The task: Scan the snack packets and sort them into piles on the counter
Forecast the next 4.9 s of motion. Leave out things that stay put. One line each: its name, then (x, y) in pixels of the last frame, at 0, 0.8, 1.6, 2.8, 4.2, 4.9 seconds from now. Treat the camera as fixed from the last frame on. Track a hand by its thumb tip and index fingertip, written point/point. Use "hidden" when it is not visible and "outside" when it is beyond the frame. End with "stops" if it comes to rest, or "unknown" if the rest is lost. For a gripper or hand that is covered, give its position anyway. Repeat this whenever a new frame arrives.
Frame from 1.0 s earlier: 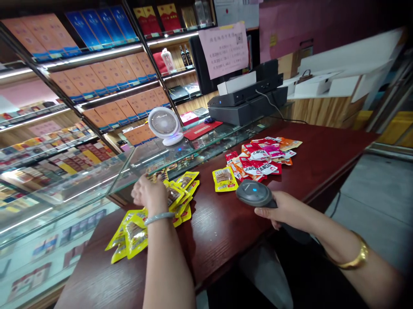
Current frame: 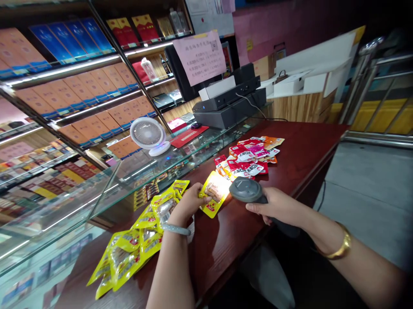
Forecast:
gray barcode scanner: (249, 192) (250, 194) (256, 189) (257, 166) (263, 170) (243, 173)
yellow snack packet: (166, 209) (157, 204) (145, 213) stops
yellow snack packet: (214, 193) (180, 204) (172, 198) (172, 207) stops
red and white snack packet: hidden hidden (229, 170) (215, 167) (201, 168) (201, 168)
orange snack packet: hidden hidden hidden hidden (239, 171) (226, 177)
left hand: (212, 199)/(206, 194) (154, 199)/(141, 191) (190, 195)/(182, 187) (206, 176)/(206, 182) (235, 179)/(231, 190) (223, 191)/(222, 197)
right hand: (245, 206)/(250, 205) (246, 208)/(251, 206) (253, 203)/(256, 202) (253, 176)/(258, 183) (260, 178)/(268, 186) (241, 183)/(250, 189)

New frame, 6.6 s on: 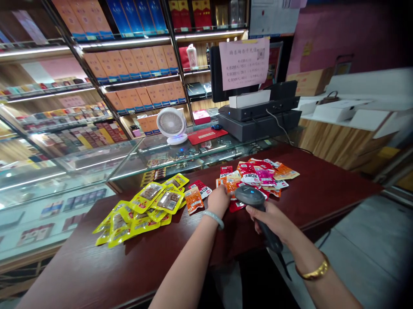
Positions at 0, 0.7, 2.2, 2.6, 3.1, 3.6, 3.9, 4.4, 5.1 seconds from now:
gray barcode scanner: (252, 197) (239, 200) (253, 205) (248, 214) (241, 213) (245, 210) (250, 211) (248, 199) (257, 208)
orange snack packet: (230, 185) (207, 199) (200, 195) (200, 195) hidden hidden hidden hidden hidden
red and white snack packet: (236, 205) (236, 205) (224, 219) (220, 210) (204, 195) (194, 194) (194, 194) (194, 194) hidden
orange snack packet: hidden (227, 181) (227, 181) (227, 181) (227, 181) (227, 181) (231, 179) (229, 193) (207, 196)
left hand: (231, 193)/(227, 194) (202, 205)/(200, 207) (222, 221)/(226, 205) (218, 208)/(211, 201) (202, 196)/(196, 194) (215, 185)/(213, 180) (230, 184)/(222, 179) (230, 201)/(220, 194) (200, 187)/(194, 177)
right hand: (245, 206)/(250, 212) (233, 208)/(239, 213) (247, 214)/(255, 223) (241, 226)/(248, 228) (234, 225)/(241, 227) (238, 223)/(245, 226) (244, 223)/(250, 226) (242, 209)/(245, 212) (250, 216)/(257, 223)

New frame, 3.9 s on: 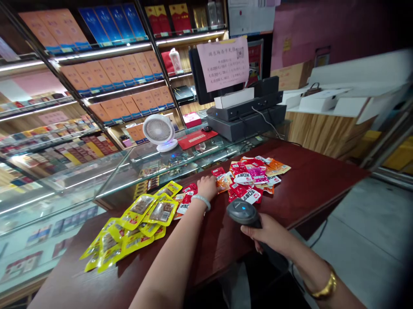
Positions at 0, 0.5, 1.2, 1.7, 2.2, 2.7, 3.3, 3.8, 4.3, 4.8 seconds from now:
gray barcode scanner: (244, 214) (241, 202) (251, 209) (249, 207) (249, 207) (234, 205) (244, 210) (248, 212) (243, 208) (238, 213)
orange snack packet: (223, 182) (220, 198) (195, 205) (187, 203) (187, 203) (187, 203) (187, 203) hidden hidden hidden
red and white snack packet: (218, 173) (218, 173) (218, 173) (218, 173) (210, 179) (210, 211) (190, 192) (181, 202) stops
red and white snack packet: hidden hidden (229, 182) (229, 182) (229, 182) (229, 182) (229, 182) (226, 191) (219, 206) (194, 226)
left hand: (224, 187)/(215, 182) (225, 204)/(214, 198) (193, 193)/(186, 184) (221, 173)/(213, 177) (205, 179)/(201, 179) (204, 208)/(201, 209) (196, 196)/(194, 191) (231, 195)/(222, 185) (224, 216)/(215, 203) (195, 237)/(190, 216)
right hand: (238, 228)/(245, 229) (235, 213)/(239, 215) (244, 219)/(252, 225) (243, 218)/(248, 220) (243, 217)/(249, 221) (227, 217)/(234, 219) (238, 220)/(247, 226) (242, 223)/(250, 226) (236, 218)/(243, 222) (232, 226)/(239, 226)

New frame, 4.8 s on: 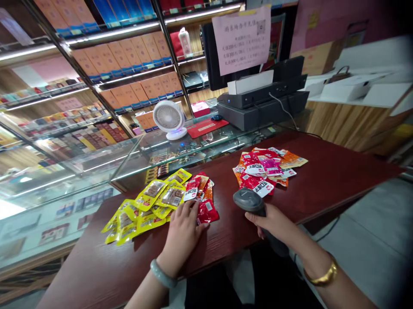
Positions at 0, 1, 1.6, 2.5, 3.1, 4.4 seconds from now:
gray barcode scanner: (250, 203) (273, 202) (250, 202) (268, 200) (268, 204) (269, 201)
red and white snack packet: (206, 211) (189, 219) stops
red and white snack packet: (244, 179) (247, 178) (232, 198) (205, 214) stops
red and white snack packet: hidden hidden hidden (249, 182) (240, 187) (207, 195)
left hand: (204, 221)/(200, 202) (239, 177)/(238, 178) (219, 190)/(220, 191) (243, 187)/(233, 185) (231, 188)/(230, 189) (237, 178)/(232, 180)
right hand: (244, 214)/(250, 215) (267, 213)/(274, 219) (243, 214)/(248, 217) (262, 211)/(267, 214) (262, 216)/(268, 220) (262, 211)/(267, 215)

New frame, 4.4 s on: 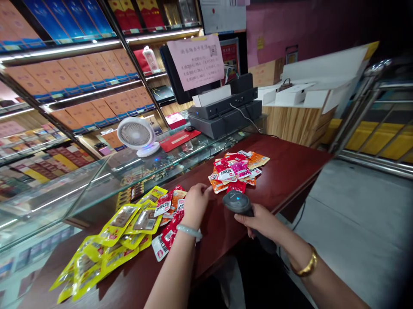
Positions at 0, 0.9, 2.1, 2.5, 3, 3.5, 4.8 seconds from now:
gray barcode scanner: (239, 204) (238, 188) (230, 202) (250, 198) (246, 199) (227, 191) (214, 203)
red and white snack packet: (236, 187) (218, 179) (163, 210) (163, 210) (163, 210) (163, 210) hidden
red and white snack packet: hidden hidden (218, 176) (221, 173) (220, 177) (207, 193) (183, 204)
left hand: (210, 187)/(207, 190) (218, 189)/(211, 183) (213, 201)/(207, 191) (221, 178)/(214, 173) (218, 185)/(210, 178) (204, 199)/(200, 192) (195, 215)/(191, 200)
right hand: (233, 216)/(240, 218) (230, 200)/(235, 203) (223, 213)/(231, 216) (243, 207)/(252, 214) (240, 209)/(246, 213) (219, 202)/(227, 206) (207, 217)/(215, 215)

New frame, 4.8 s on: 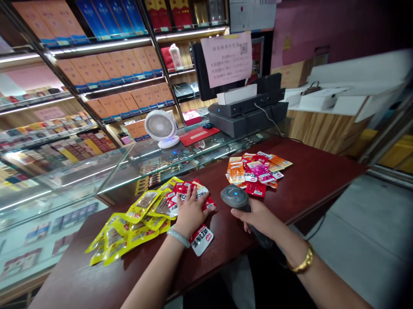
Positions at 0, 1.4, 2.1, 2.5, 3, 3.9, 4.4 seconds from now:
gray barcode scanner: (236, 198) (249, 201) (250, 201) (262, 198) (268, 195) (256, 197) (259, 194)
red and white snack packet: (201, 196) (188, 196) hidden hidden hidden hidden hidden
orange snack packet: (236, 171) (228, 179) (200, 186) (210, 177) stops
red and white snack packet: hidden (240, 169) (240, 169) (240, 169) (238, 176) (199, 189) (184, 189)
left hand: (213, 208)/(208, 193) (220, 183)/(218, 184) (196, 190)/(190, 182) (237, 174)/(230, 170) (238, 177)/(229, 170) (196, 190)/(192, 183) (233, 167)/(223, 170)
right hand: (230, 210)/(235, 211) (242, 212)/(248, 216) (244, 212)/(250, 214) (256, 208)/(260, 212) (262, 204)/(265, 209) (250, 206)/(254, 211) (252, 202)/(255, 206)

